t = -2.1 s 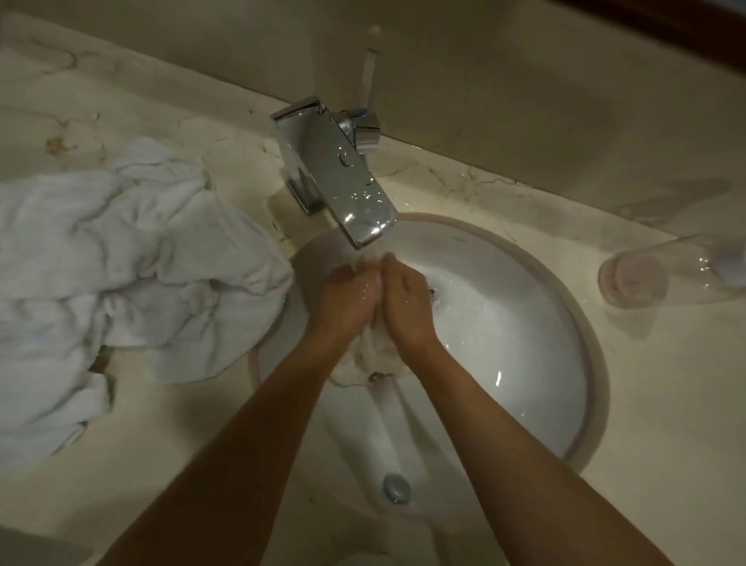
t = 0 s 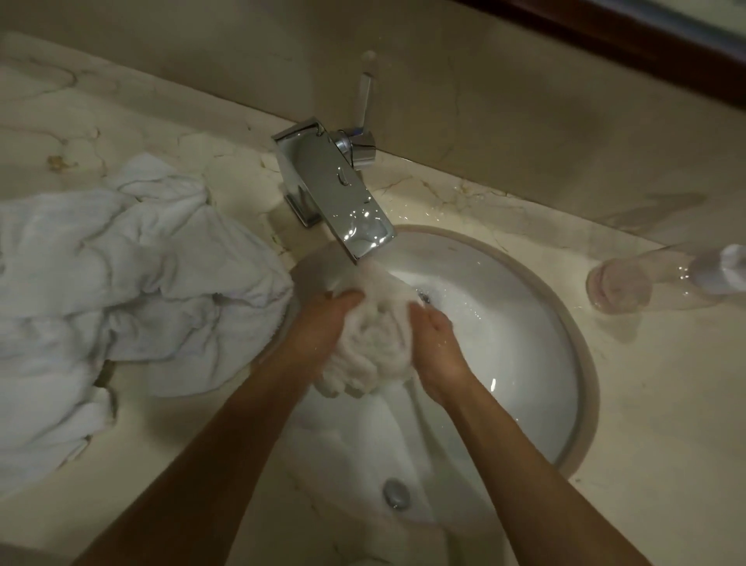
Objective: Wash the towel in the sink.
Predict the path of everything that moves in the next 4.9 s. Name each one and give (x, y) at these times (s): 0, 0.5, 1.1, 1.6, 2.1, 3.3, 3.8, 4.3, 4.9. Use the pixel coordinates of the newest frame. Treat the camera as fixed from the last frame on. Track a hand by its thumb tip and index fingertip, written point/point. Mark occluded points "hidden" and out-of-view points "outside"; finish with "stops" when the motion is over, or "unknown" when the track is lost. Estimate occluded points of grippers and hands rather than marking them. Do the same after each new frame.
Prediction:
small wet white towel: (371, 336) (373, 351) (349, 366) (389, 344) (386, 368) (375, 321) (367, 314) (370, 308) (386, 354)
left hand: (366, 285)/(366, 298) (324, 272)/(348, 290) unknown
right hand: (408, 310)/(384, 319) (410, 301)/(375, 309) (337, 256)/(339, 277) (409, 261)/(392, 271) (417, 342)/(390, 335) (380, 303)/(383, 305) (378, 303)/(378, 301) (385, 271)/(391, 276) (450, 408)/(447, 423)

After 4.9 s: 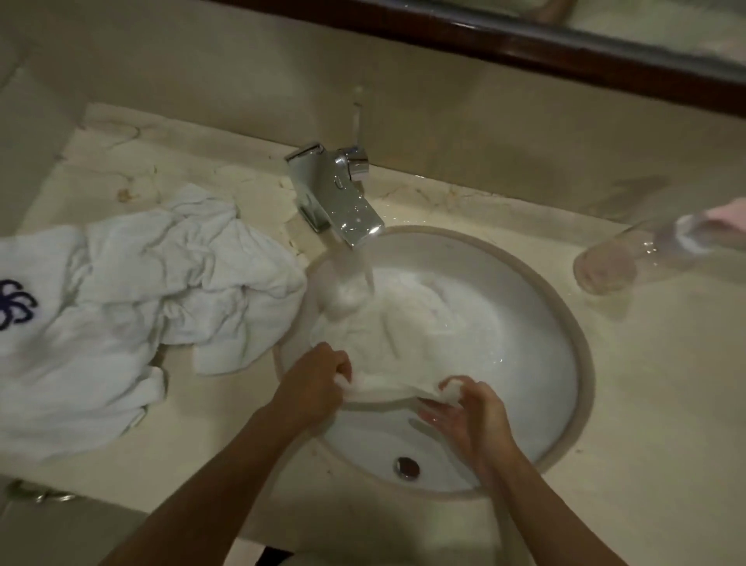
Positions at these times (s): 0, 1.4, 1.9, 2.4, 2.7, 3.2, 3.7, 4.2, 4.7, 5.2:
small wet white towel: (390, 338) (388, 315) (381, 323) (374, 331) (361, 324) (382, 337) (366, 330) (372, 320) (383, 336) (384, 327)
left hand: (333, 386)/(346, 382) (365, 266)/(366, 267) unknown
right hand: (451, 386)/(447, 398) (424, 271)/(410, 286) unknown

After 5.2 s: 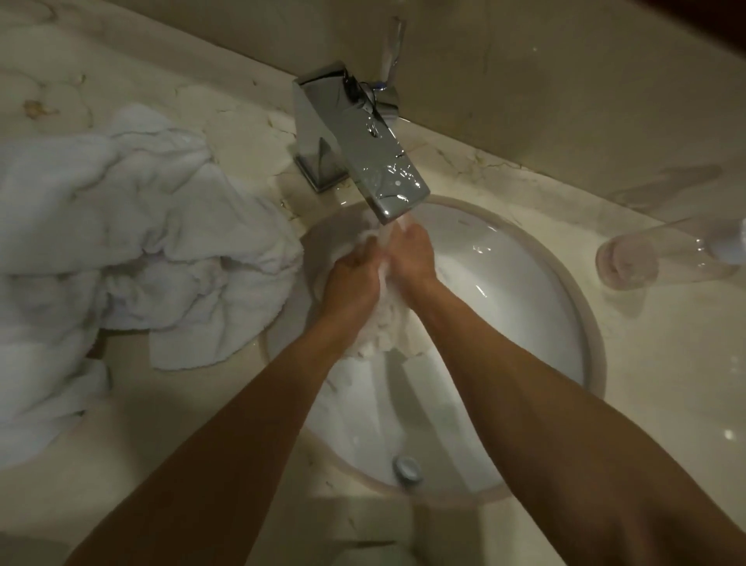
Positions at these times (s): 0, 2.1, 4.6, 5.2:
small wet white towel: (388, 313) (402, 306) (386, 302) (382, 314)
left hand: (352, 247)/(370, 252) (394, 243)/(411, 265) (340, 237)/(354, 251) unknown
right hand: (377, 210)/(373, 230) (408, 223)/(395, 247) (389, 271)/(399, 283) unknown

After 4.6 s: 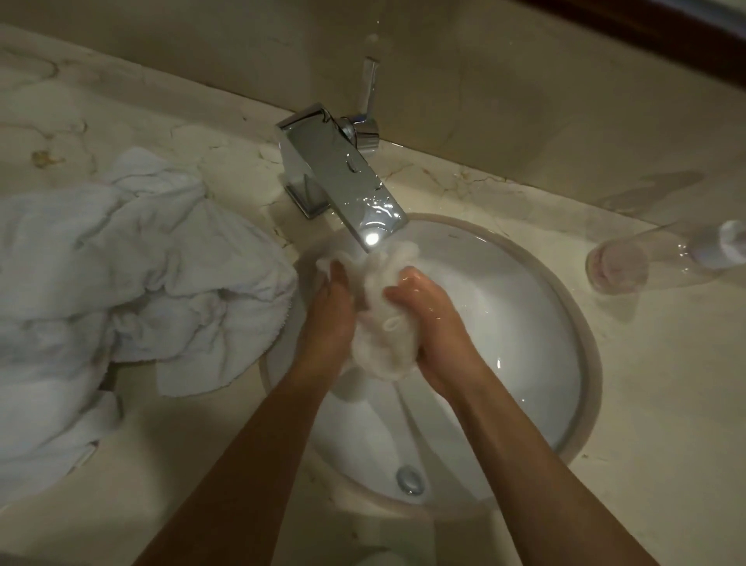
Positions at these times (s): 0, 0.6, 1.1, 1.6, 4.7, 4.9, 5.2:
small wet white towel: (379, 321) (376, 331) (375, 339) (378, 336) hidden (366, 288) (379, 316)

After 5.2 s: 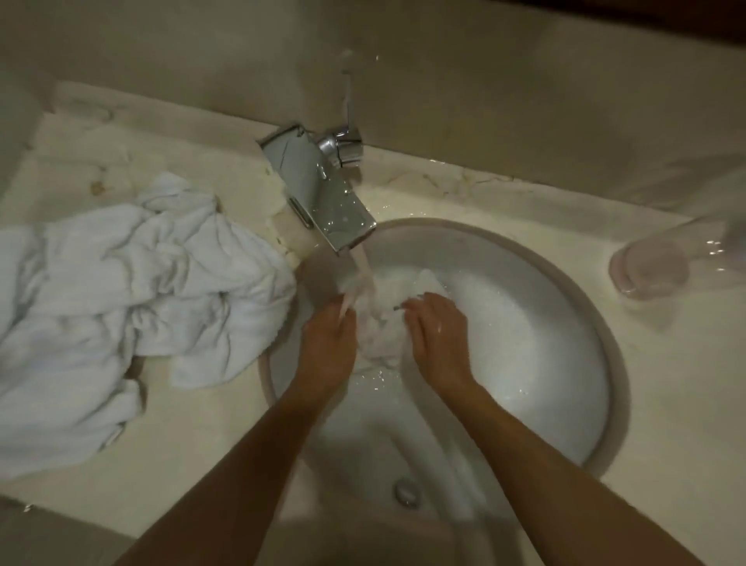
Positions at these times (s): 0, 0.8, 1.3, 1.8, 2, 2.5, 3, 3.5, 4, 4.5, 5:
small wet white towel: (380, 321) (395, 350) (405, 376) (379, 353) (371, 351) (367, 337) (363, 313) (384, 353) (382, 352) (374, 326) (376, 322)
left hand: (344, 307)/(349, 300) (347, 348)/(348, 337) (376, 378)/(401, 388) (344, 285)/(359, 297) (385, 320)/(405, 347) (348, 269)/(372, 290) (360, 285)/(390, 297) (352, 313)/(396, 329) (376, 319)/(415, 350) (397, 328)/(409, 327) (369, 335)/(332, 273)
right hand: (412, 310)/(403, 313) (411, 367)/(413, 368) (440, 362)/(437, 376) (400, 300)/(400, 315) (419, 272)/(404, 292) (337, 260)/(344, 281) (363, 248)/(357, 265) (342, 334)/(385, 363) (389, 415)/(380, 375) (391, 297)/(386, 322) (369, 303)/(355, 301)

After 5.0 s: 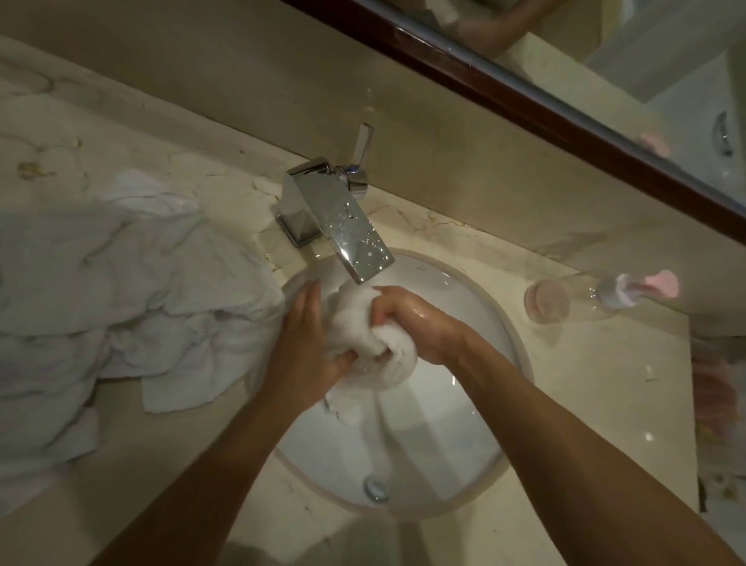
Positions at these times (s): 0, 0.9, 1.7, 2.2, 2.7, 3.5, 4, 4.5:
small wet white towel: (367, 341) (441, 360) (444, 356) (395, 371) (356, 358) (316, 338) (315, 338) (322, 330)
left hand: (354, 352)/(316, 292) (389, 323)/(394, 314) (356, 346)/(350, 353) (399, 374)/(392, 315) (386, 396)/(379, 347) (330, 365)/(307, 329) (342, 351)/(320, 326) (378, 354)/(348, 316)
right hand: (375, 325)/(351, 321) (462, 393)/(446, 353) (485, 398)/(457, 350) (389, 373)/(385, 326) (342, 343)/(344, 339) (345, 300)/(337, 287) (326, 308)/(339, 294) (342, 302)/(338, 290)

